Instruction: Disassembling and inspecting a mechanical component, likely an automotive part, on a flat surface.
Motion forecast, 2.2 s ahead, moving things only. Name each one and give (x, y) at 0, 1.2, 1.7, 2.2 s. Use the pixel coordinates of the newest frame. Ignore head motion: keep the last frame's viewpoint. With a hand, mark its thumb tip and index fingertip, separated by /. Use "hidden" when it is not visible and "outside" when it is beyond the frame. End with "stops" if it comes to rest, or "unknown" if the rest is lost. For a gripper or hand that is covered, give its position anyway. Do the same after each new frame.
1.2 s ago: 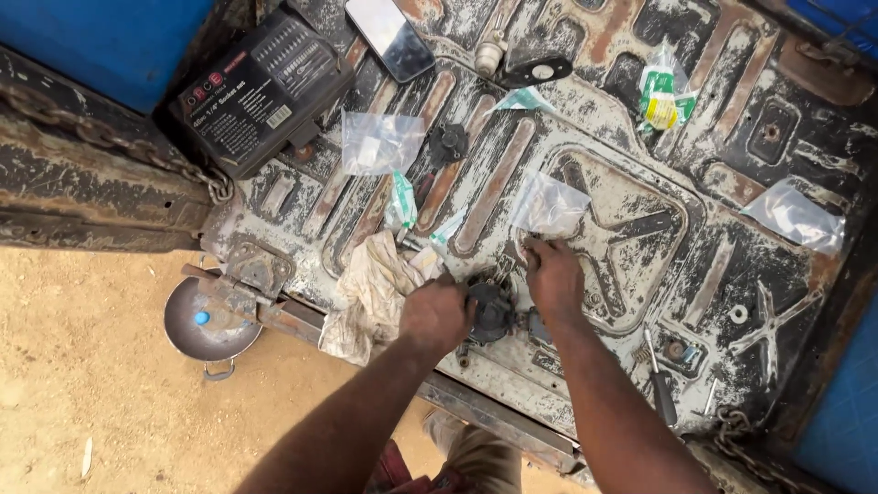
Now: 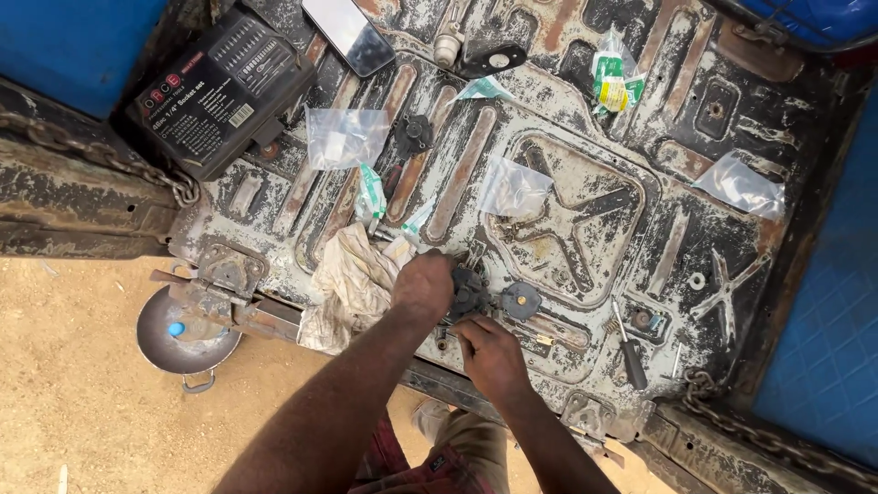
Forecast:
right hand: (460, 334)/(457, 328) (457, 331)/(457, 306) (448, 329)/(455, 313) (451, 333)/(463, 326)

